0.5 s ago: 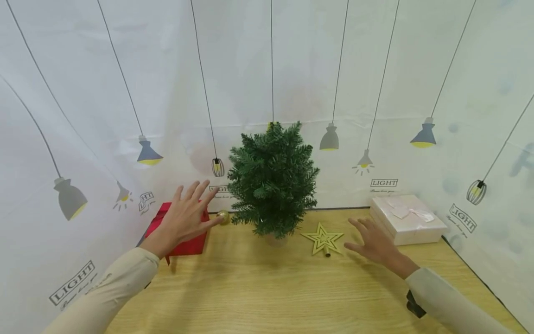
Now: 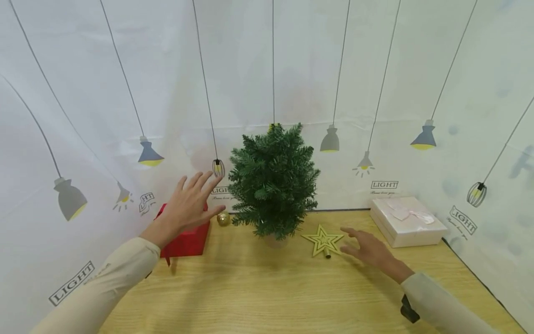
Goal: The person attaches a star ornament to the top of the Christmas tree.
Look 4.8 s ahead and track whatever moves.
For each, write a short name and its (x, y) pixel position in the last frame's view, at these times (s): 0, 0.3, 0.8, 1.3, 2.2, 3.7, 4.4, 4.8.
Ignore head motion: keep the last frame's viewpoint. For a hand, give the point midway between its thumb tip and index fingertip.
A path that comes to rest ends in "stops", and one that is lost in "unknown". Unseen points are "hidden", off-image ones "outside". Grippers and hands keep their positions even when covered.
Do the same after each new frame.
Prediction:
gold star tree topper: (323, 241) (323, 241) (323, 241) (320, 241) (326, 239) (334, 223) (347, 193) (353, 180)
left hand: (227, 190) (230, 180) (233, 165) (241, 150) (250, 144) (249, 148) stops
right hand: (337, 234) (334, 236) (330, 240) (331, 242) (335, 239) (343, 217) (357, 190) (363, 177)

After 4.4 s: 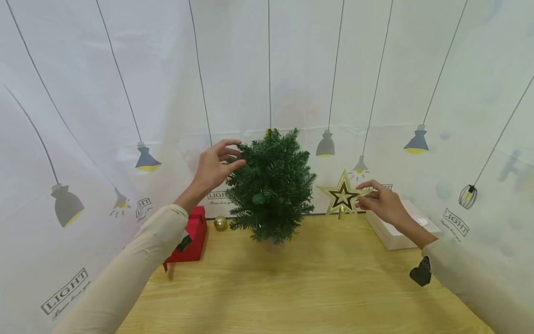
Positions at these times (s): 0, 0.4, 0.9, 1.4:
gold star tree topper: (343, 196) (348, 184) (348, 165) (340, 135)
right hand: (353, 193) (359, 181) (359, 162) (353, 134)

